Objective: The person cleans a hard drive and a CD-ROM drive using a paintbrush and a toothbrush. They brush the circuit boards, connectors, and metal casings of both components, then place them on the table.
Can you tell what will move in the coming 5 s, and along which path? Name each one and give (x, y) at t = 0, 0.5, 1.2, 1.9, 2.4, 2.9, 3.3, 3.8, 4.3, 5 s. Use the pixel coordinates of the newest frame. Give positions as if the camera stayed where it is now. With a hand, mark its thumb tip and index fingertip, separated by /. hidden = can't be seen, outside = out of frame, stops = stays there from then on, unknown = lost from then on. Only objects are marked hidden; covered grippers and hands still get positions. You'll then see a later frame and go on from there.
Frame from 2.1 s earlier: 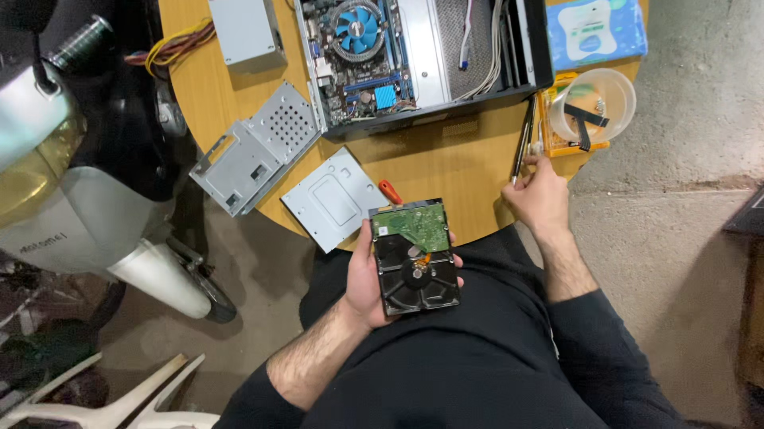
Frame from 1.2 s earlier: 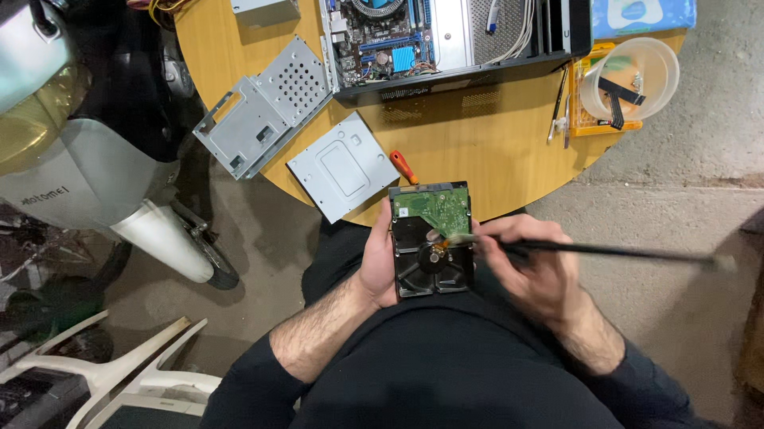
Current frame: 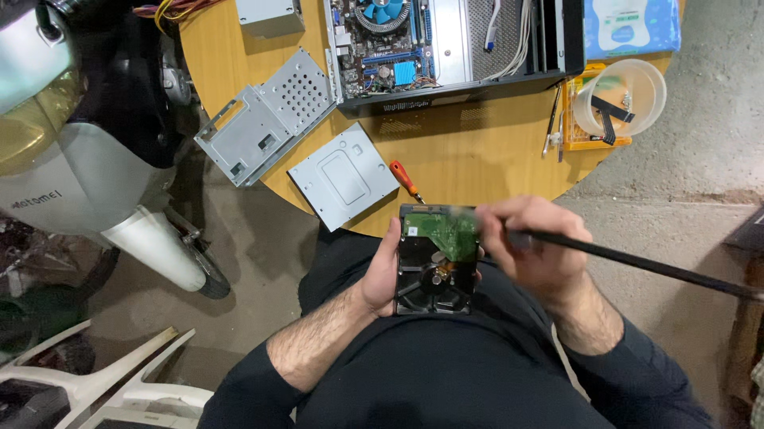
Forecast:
hard drive with green circuit board: (437, 260) (440, 267) (440, 268) (440, 267) (436, 266) (436, 268) (437, 273) (446, 290) (455, 285) (455, 290)
large black paintbrush: (591, 249) (565, 283) (569, 280) (592, 283) (590, 293) (601, 300) (649, 291) (647, 296) (650, 262) (653, 303)
left hand: (398, 214)/(465, 231) (408, 216)/(467, 244) (413, 218)/(472, 253) (402, 211)/(474, 244) (394, 223)/(463, 234) (397, 213)/(471, 240) (414, 336)/(454, 236) (425, 349)/(460, 247) (434, 343)/(469, 245) (446, 350)/(466, 244)
right hand: (478, 217)/(506, 230) (449, 254)/(484, 277) (451, 248)/(479, 268) (486, 245)/(505, 267) (491, 246)/(502, 270) (504, 241)/(522, 264) (571, 273)/(614, 277) (526, 268)/(564, 298) (545, 247)/(582, 254) (537, 280)/(578, 308)

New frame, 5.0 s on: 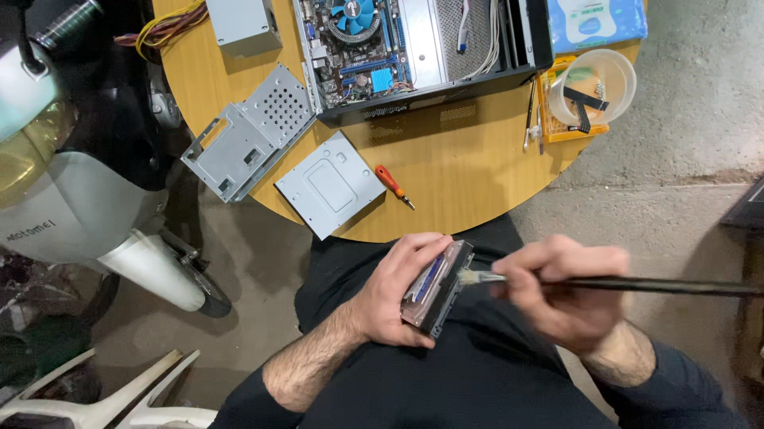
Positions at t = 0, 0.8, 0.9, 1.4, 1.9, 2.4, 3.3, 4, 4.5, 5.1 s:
hard drive with green circuit board: (438, 288) (437, 275) (432, 272) (392, 264) (414, 244) (410, 183) (413, 111) (411, 246) (432, 291) (438, 289)
large black paintbrush: (609, 284) (599, 308) (599, 306) (447, 178) (446, 175) stops
white and pink toothbrush: (464, 17) (464, 17) (464, 17) (464, 17) (464, 17) (464, 17) (449, 33) (487, 196) (475, 247) (486, 248)
left hand: (431, 347)/(447, 243) (434, 332)/(442, 232) (427, 331)/(438, 231) (337, 244)/(414, 226) (368, 211)/(442, 210) (367, 147)/(434, 155) (359, 65)/(433, 81) (366, 201)/(449, 213) (381, 250)/(474, 254) (388, 255)/(446, 265)
right hand: (513, 272)/(555, 297) (494, 293)/(540, 307) (492, 281)/(536, 314) (463, 204)/(467, 187) (464, 207)/(471, 202) (448, 179)/(453, 176) (444, 41)/(440, 37) (501, 202)/(481, 184) (494, 258)/(468, 245) (510, 257)/(480, 244)

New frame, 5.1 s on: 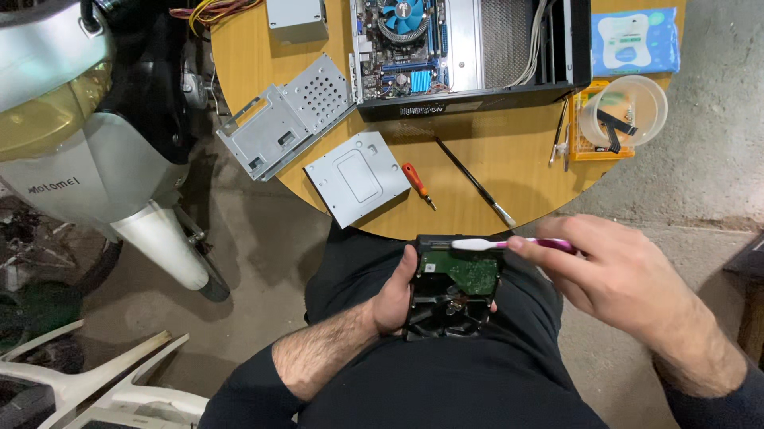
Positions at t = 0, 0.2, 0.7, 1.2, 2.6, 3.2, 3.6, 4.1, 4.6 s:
hard drive with green circuit board: (454, 287) (460, 288) (462, 236) (460, 230) (457, 229) (452, 229) (455, 233) (453, 235) (453, 239)
white and pink toothbrush: (516, 244) (491, 242) (496, 182) (511, 167) (495, 166) (503, 169) (493, 171) (503, 163) (492, 175)
left hand: (409, 248)/(463, 265) (416, 244)/(470, 255) (414, 191)/(493, 209) (418, 187)/(489, 203) (408, 185)/(484, 195) (408, 188)/(480, 193) (413, 192)/(482, 193) (413, 197)/(478, 196) (410, 204)/(476, 202)
right hand: (537, 255)/(511, 240) (515, 250)/(487, 239) (510, 193)/(501, 192) (528, 177)/(520, 181) (510, 176)/(500, 177) (516, 180)/(511, 182) (503, 181)/(493, 183) (513, 177)/(509, 179) (502, 186)/(498, 188)

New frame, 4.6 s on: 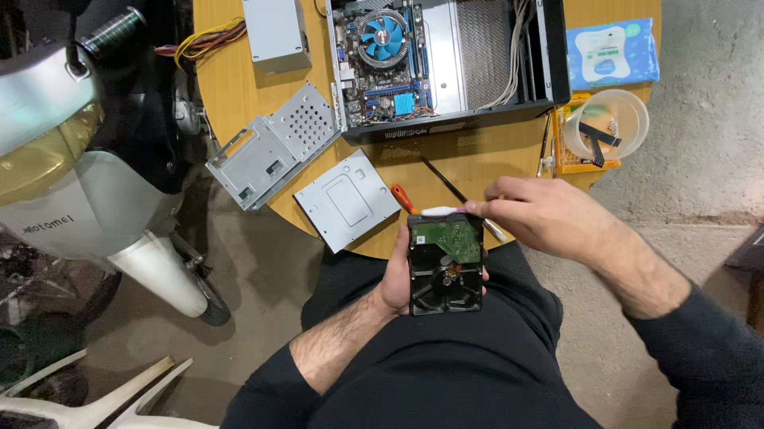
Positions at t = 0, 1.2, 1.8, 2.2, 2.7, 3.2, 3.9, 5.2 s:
hard drive with green circuit board: (445, 265) (437, 261) (444, 276) (449, 286) (446, 287) (426, 271) (430, 253) (423, 261)
white and pink toothbrush: (475, 209) (506, 273) (505, 291) (504, 266) (510, 254) (501, 195) (468, 175) (468, 175)
thin paintbrush with worn handle: (543, 145) (543, 145) (543, 145) (543, 145) (543, 145) (543, 145) (540, 146) (524, 163)
left hand: (401, 232)/(466, 226) (437, 315)/(434, 220) (434, 328)/(445, 231) (430, 334)/(461, 242) (428, 345)/(458, 242) (406, 328)/(433, 227) (405, 307)/(436, 215) (404, 318)/(432, 219)
right hand: (490, 212)/(486, 214) (518, 287)/(496, 271) (514, 304)/(502, 293) (508, 277)/(507, 259) (519, 255)/(509, 258) (504, 206)/(497, 195) (521, 181)/(532, 184) (518, 200)/(525, 209)

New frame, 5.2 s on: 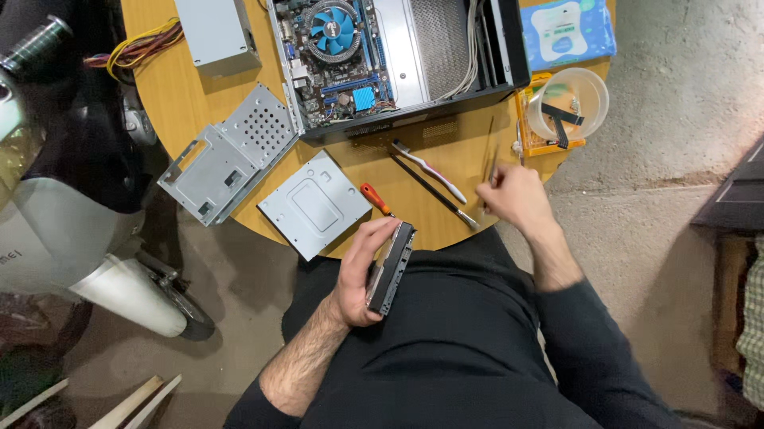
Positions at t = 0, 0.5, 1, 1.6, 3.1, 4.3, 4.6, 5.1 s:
hard drive with green circuit board: (390, 268) (405, 278) (405, 282) (410, 283) stops
thin paintbrush with worn handle: (487, 153) (533, 222) (553, 271) (546, 245) (526, 245) (540, 271) (566, 268) (571, 257)
left hand: (375, 331)/(397, 223) (391, 344)/(409, 230) (393, 336)/(409, 235) (401, 336)/(412, 236) (407, 344)/(413, 234) (409, 348)/(416, 237) (411, 351)/(416, 239) (409, 344)/(414, 236)
right hand: (486, 190)/(494, 197) (521, 223)/(551, 209) (487, 271)/(524, 269) (483, 262)/(518, 261) (492, 252)/(516, 274) (477, 278)/(514, 304) (481, 275)/(519, 300) (505, 277)/(529, 284)

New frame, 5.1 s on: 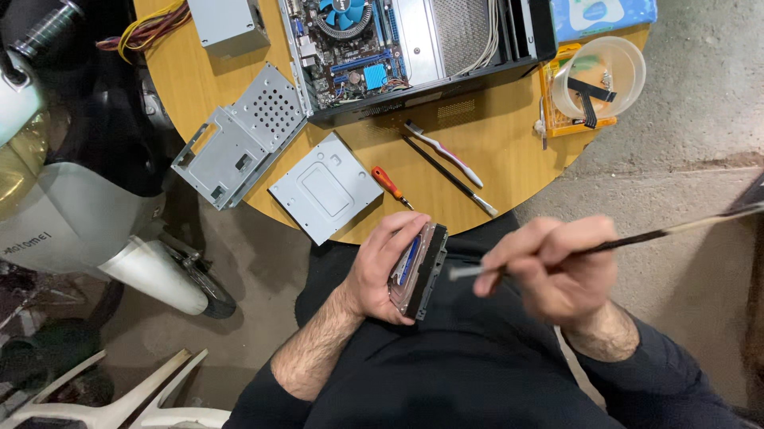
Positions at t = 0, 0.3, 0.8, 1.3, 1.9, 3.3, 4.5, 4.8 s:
hard drive with green circuit board: (419, 271) (423, 275) (431, 279) (401, 268) (402, 281) (412, 280) stops
large black paintbrush: (449, 176) (449, 176) (449, 176) (449, 176) (529, 193) (601, 293) (592, 232) (582, 226)
thin paintbrush with worn handle: (591, 248) (576, 243) (558, 234) (434, 183) (429, 175) stops
left hand: (415, 333)/(423, 221) (420, 338)/(428, 225) (438, 340)/(435, 229) (408, 328)/(401, 219) (409, 340)/(403, 229) (408, 338)/(411, 230) stops
right hand: (516, 268)/(543, 276) (482, 240)/(513, 266) (466, 235)/(499, 252) (441, 192)/(453, 186) (491, 207)/(502, 191) (505, 290)/(525, 303) (505, 245)/(554, 267) (504, 239)/(549, 260)

